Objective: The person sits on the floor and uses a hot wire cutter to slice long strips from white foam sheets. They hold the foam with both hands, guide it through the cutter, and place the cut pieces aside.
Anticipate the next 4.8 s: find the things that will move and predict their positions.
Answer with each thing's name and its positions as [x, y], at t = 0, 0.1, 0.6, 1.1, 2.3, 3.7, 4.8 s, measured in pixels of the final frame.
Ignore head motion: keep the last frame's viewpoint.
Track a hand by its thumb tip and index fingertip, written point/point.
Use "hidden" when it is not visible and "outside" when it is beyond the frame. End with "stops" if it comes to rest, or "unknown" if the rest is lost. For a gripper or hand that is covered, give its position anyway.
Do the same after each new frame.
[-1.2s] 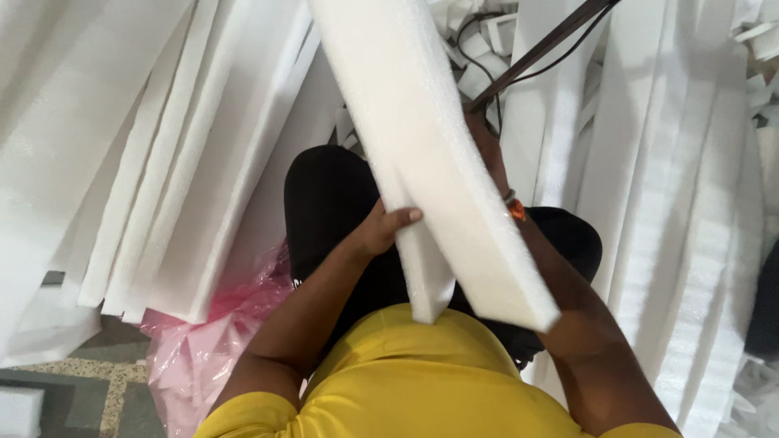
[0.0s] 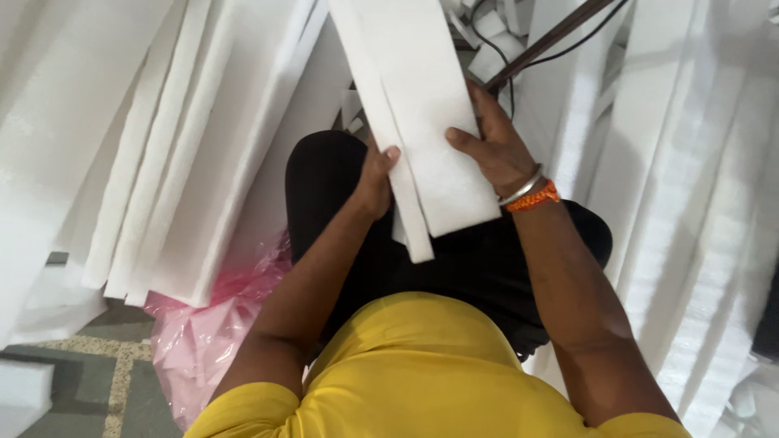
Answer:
long white foam strips held together: [408, 116] [400, 112] [407, 103] [440, 88] [465, 94] outside [432, 92]
left hand: [397, 150]/[389, 119] [386, 140]/[392, 107] [376, 117]/[379, 82] [392, 78]/[410, 67] [422, 44]/[417, 29] outside [404, 80]/[380, 71]
right hand: [441, 133]/[449, 76] [429, 131]/[443, 69] [427, 138]/[447, 65] [467, 110]/[472, 55] [484, 131]/[524, 58] outside [481, 152]/[492, 115]

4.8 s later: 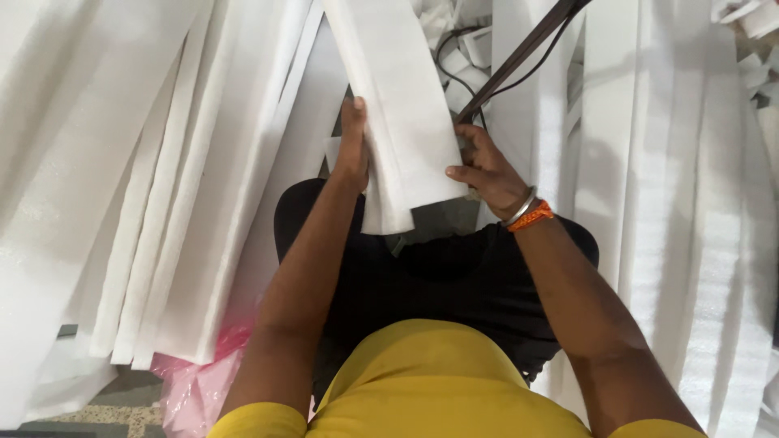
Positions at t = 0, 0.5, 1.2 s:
long white foam strips held together: [396, 109] [418, 57] [418, 66]
left hand: [366, 102]/[348, 98] [356, 16]/[392, 23] [367, 28]/[356, 34]
right hand: [448, 158]/[455, 124] [459, 21]/[458, 0] [440, 52]/[458, 8]

